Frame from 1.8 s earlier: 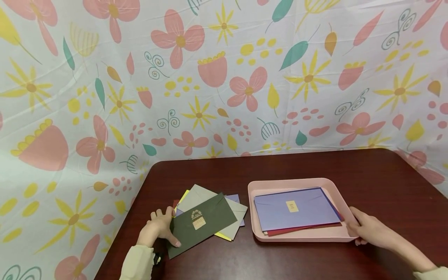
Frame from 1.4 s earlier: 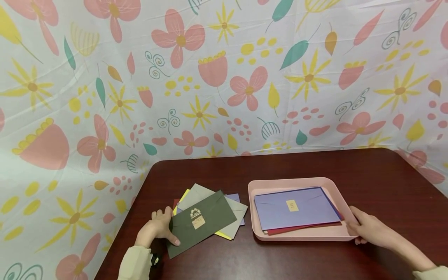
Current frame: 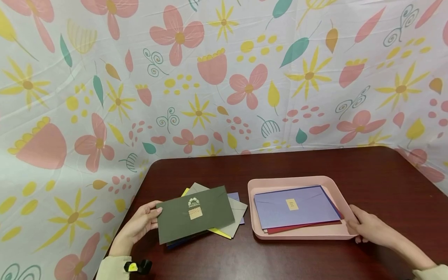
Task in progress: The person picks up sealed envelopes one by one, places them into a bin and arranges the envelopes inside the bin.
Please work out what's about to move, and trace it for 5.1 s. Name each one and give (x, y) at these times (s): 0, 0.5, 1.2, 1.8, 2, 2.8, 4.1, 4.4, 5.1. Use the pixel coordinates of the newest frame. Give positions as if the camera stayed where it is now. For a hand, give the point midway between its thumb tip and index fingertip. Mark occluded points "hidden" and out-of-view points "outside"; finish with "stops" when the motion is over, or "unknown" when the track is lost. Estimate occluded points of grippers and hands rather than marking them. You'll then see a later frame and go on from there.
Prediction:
dark green envelope: (195, 215) (195, 211) (198, 208) (203, 209) (204, 208) (217, 210) (230, 205) (235, 205) (244, 206)
left hand: (173, 206) (172, 206) (173, 204) (179, 204) (180, 204) (190, 203) (202, 198) (207, 196) (212, 195)

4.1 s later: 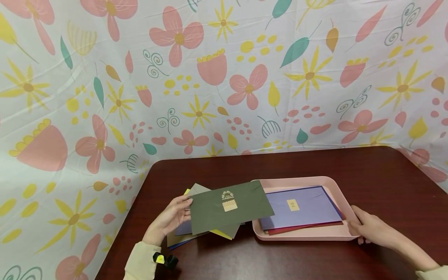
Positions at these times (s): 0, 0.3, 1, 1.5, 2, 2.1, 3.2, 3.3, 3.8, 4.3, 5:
dark green envelope: (230, 206) (235, 206) (245, 207) (252, 206) (258, 207) (259, 208) (275, 205) (278, 205) (295, 208) stops
left hand: (203, 199) (207, 197) (212, 196) (221, 193) (228, 191) (229, 192) (247, 196) (249, 196) (255, 195) (232, 195) (206, 193)

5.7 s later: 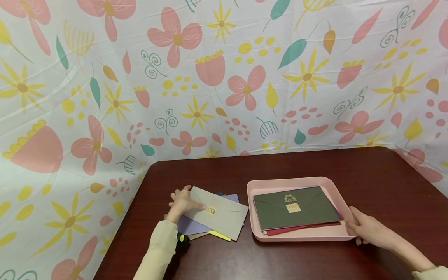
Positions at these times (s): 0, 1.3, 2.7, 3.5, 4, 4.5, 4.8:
light grey envelope: (213, 212) (206, 215) (206, 199) (214, 201) (221, 205) (227, 209) (228, 210)
left hand: (205, 196) (185, 203) (185, 196) (192, 197) (197, 199) (201, 202) (203, 203)

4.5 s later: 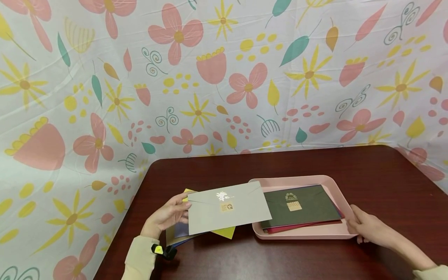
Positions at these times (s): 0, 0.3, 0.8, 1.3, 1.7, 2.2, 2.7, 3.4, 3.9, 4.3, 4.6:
light grey envelope: (227, 208) (229, 208) (234, 206) (239, 202) (246, 204) (251, 203) (258, 200) (262, 205) (265, 203) (270, 203) (277, 203)
left hand: (202, 200) (204, 201) (208, 199) (212, 200) (218, 200) (221, 199) (224, 200) (231, 200) (240, 196) (244, 197) (249, 195)

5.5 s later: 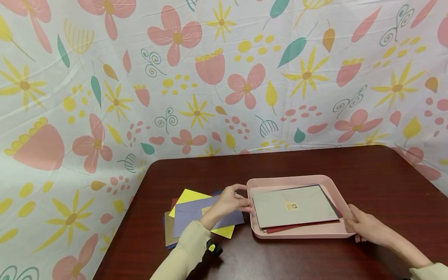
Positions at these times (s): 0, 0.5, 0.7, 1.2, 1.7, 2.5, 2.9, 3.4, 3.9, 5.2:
lavender envelope: (207, 213) (207, 213) (207, 213) (207, 213) (207, 213) (206, 213) (204, 210) (205, 207) (200, 200) (217, 196)
left hand: (257, 194) (249, 197) (241, 198) (222, 202) (195, 211) (188, 215) (187, 212) (187, 209) (181, 198) (196, 195)

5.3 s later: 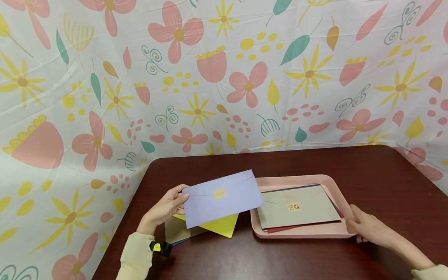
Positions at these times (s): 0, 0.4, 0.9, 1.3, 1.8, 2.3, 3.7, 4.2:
lavender envelope: (221, 197) (230, 199) (238, 202) (243, 203) (247, 205) (255, 202) (269, 199) (276, 202)
left hand: (198, 194) (206, 195) (213, 197) (217, 196) (222, 194) (229, 192) (245, 191) (252, 191)

